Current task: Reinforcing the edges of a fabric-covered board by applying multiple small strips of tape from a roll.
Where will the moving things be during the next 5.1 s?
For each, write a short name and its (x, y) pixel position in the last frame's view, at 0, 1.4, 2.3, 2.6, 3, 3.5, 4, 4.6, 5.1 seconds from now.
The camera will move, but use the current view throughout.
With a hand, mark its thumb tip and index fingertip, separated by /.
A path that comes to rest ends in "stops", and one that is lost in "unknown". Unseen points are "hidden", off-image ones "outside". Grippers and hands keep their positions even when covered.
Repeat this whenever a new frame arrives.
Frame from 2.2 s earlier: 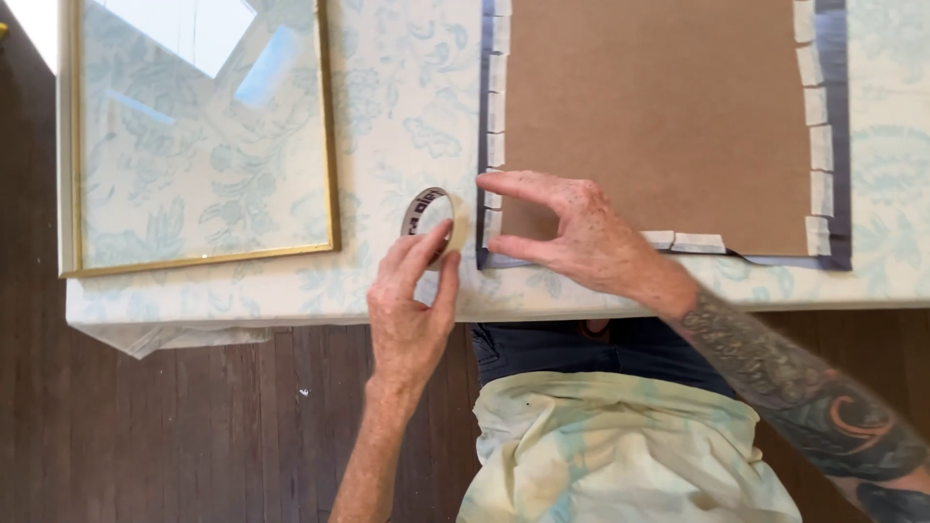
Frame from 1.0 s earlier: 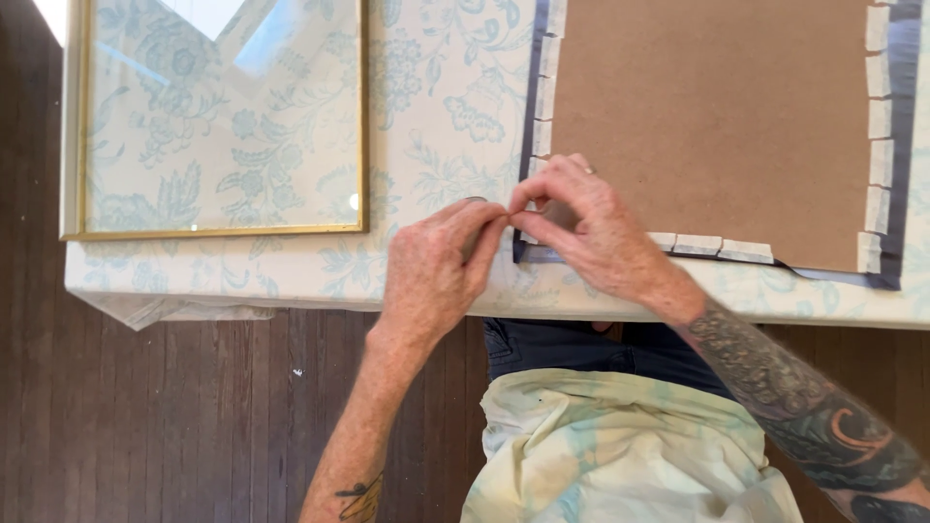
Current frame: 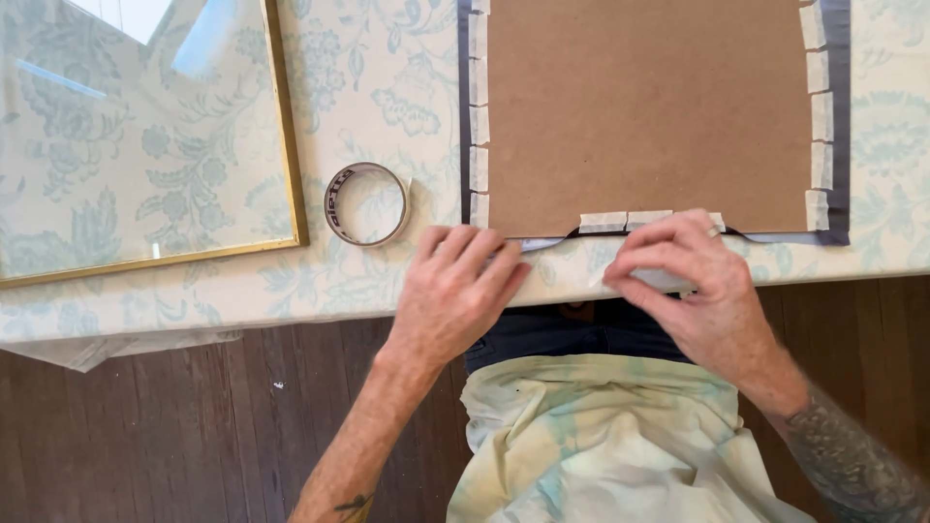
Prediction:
small strip of masking tape: (639, 276) (548, 234) (551, 229) (550, 230) (548, 229) (555, 234) (554, 228) (556, 227) (560, 234)
left hand: (528, 256)/(512, 254) (524, 228)/(513, 236) (522, 226)/(511, 236) (521, 228)/(512, 236) (524, 231)/(510, 235) (522, 241)/(509, 235) (540, 239)/(529, 228) (536, 236)/(530, 228) (549, 241)/(539, 238)
right hand: (610, 280)/(609, 276) (555, 233)/(574, 221) (548, 228)/(571, 219) (544, 231)/(574, 219) (538, 237)/(561, 210) (552, 216)/(570, 198) (554, 242)/(570, 217) (568, 234)/(562, 209) (589, 243)/(565, 218)

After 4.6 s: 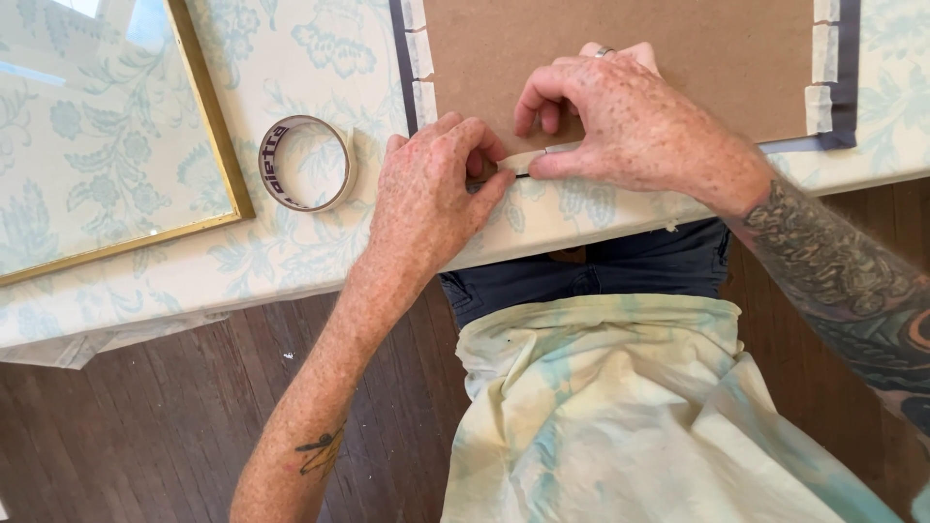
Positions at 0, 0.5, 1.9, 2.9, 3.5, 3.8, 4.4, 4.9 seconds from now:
left hand: (502, 175)/(493, 167) (518, 179)/(505, 177) (506, 163)/(492, 174) (504, 161)/(486, 164) (505, 180)/(468, 180) (509, 181)/(468, 187) (496, 179)/(494, 160) (504, 193)/(487, 177)
right hand: (537, 168)/(528, 140) (561, 177)/(533, 150) (527, 172)/(544, 166) (523, 174)/(544, 159) (530, 170)/(546, 118) (535, 167)/(556, 122) (518, 168)/(547, 163) (522, 141)/(545, 152)

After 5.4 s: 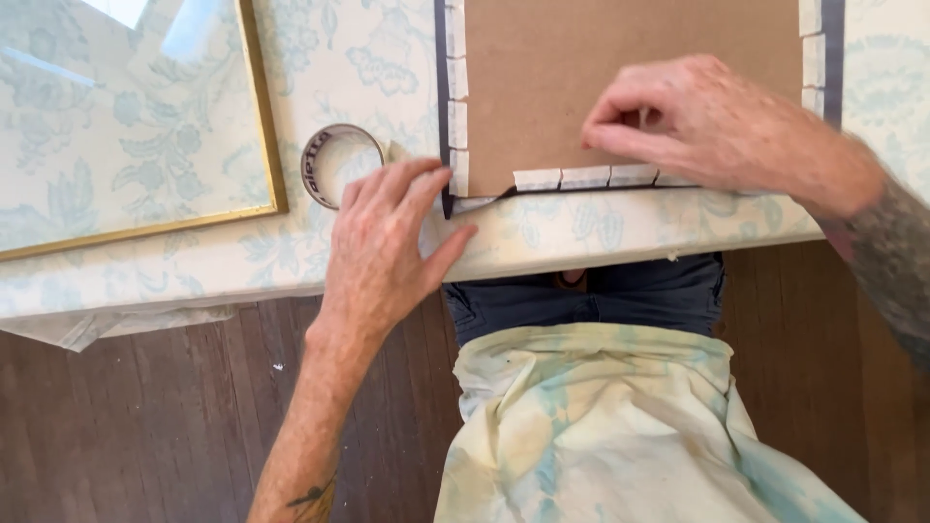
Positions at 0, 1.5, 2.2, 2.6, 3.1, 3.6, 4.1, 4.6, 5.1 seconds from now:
roll of masking tape: (343, 163) (355, 173) (365, 173) (368, 164) (380, 165) (341, 154) (348, 167) stops
small strip of masking tape: hidden hidden (444, 155) (440, 154) (425, 141) (592, 171) (568, 185) (544, 169) (536, 187)
left hand: (472, 224)/(444, 171) (387, 216)/(388, 179) (419, 178)/(423, 161) (429, 160)/(423, 167) (401, 140)/(404, 153) (407, 163)/(393, 116) (522, 208)/(503, 206) (511, 194)/(504, 195) (499, 197)/(497, 197)
right hand: (599, 141)/(597, 143) (415, 173)/(371, 113) (444, 170)/(436, 141) (431, 166)/(431, 156) (411, 142)/(421, 133) (595, 181)/(578, 102) (581, 191)/(577, 181) (551, 163)/(550, 158) (534, 186)/(552, 164)

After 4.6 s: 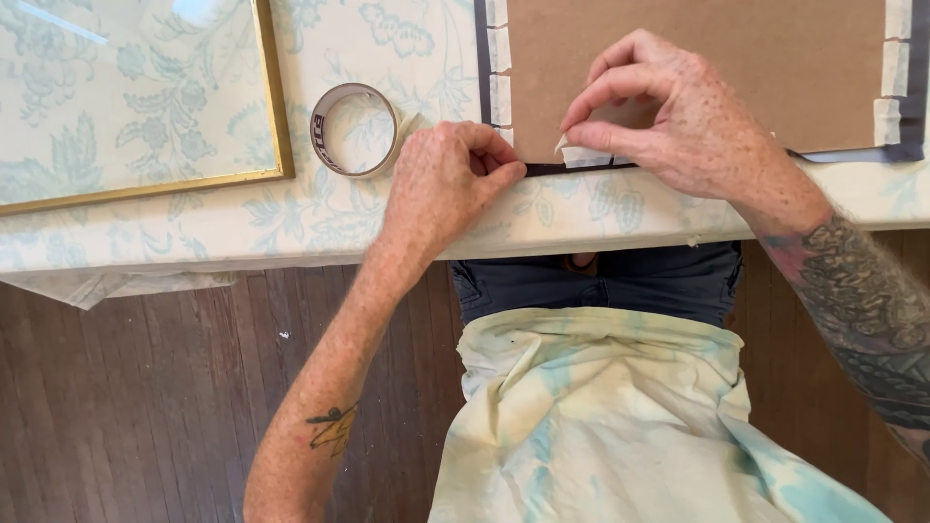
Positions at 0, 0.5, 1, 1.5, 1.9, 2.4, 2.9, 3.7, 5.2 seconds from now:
small strip of masking tape: (561, 142) (551, 161) (543, 167) (543, 167) (540, 168) (536, 168) (533, 168) (543, 167) (543, 168)
left hand: (524, 168)/(517, 170) (512, 172)/(509, 172) (513, 173)/(511, 173) (514, 173)/(509, 171) (512, 173)/(507, 174) (511, 175)/(508, 171) (515, 175)/(498, 163) (509, 176)/(496, 163) (533, 169)/(524, 169)
right hand: (569, 136)/(568, 131) (550, 160)/(570, 137) (543, 165)/(564, 138) (542, 167)/(563, 140) (543, 166)/(563, 145) (538, 172)/(562, 150) (536, 171)/(557, 149) (554, 155)/(570, 127) (546, 173)/(569, 170)

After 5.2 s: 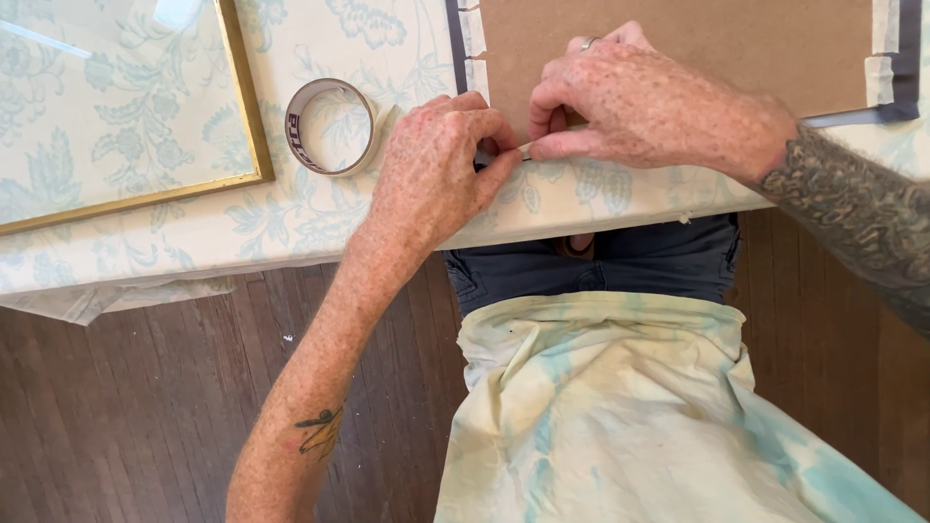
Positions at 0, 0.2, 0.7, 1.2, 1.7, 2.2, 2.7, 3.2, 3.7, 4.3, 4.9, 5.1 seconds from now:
left hand: (516, 153)/(507, 153) (523, 151)/(503, 156) (517, 151)/(498, 155) (508, 148)/(496, 155) (515, 142)/(495, 149) (504, 140)/(487, 154) (523, 144)/(494, 106) (513, 156)/(469, 135) (492, 107)/(482, 105) (554, 207)/(533, 140) (523, 203)/(466, 111) (451, 192)/(403, 131)
right hand: (530, 156)/(554, 151) (525, 156)/(561, 150) (524, 158)/(562, 153) (518, 130)/(571, 138) (530, 155)/(553, 147) (529, 157)/(549, 143) (531, 156)/(553, 143) (542, 160)/(562, 110) (536, 101)/(537, 92) (602, 164)/(559, 118) (590, 193)/(534, 133) (565, 182)/(528, 124)

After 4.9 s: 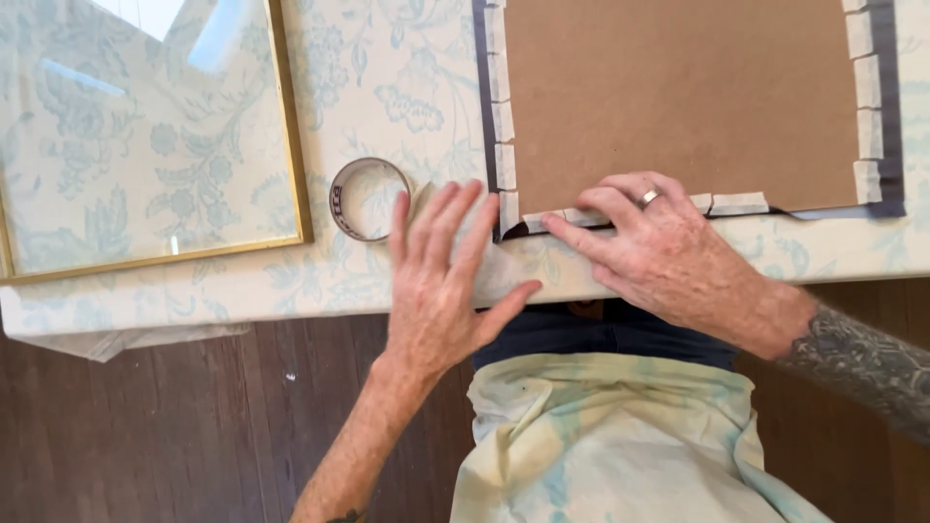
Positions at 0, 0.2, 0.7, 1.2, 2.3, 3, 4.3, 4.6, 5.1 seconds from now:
roll of masking tape: (371, 199) (371, 199) (371, 199) (371, 199) (371, 199) (371, 199) (412, 245) (447, 224) (399, 224)
left hand: (541, 279)/(494, 200) (474, 265)/(436, 214) (496, 249)/(484, 253) (496, 235)/(493, 232) (487, 243)/(487, 228) (490, 231)/(482, 223) (448, 257)/(456, 218) (477, 248)/(488, 216) (456, 239)/(461, 216)
right hand: (600, 267)/(552, 215) (578, 257)/(546, 206) (511, 248)/(506, 226) (511, 242)/(512, 233) (503, 228)/(515, 224) (533, 194)/(516, 192) (471, 222)/(474, 223) (513, 220)/(524, 213) (509, 216)/(483, 207)

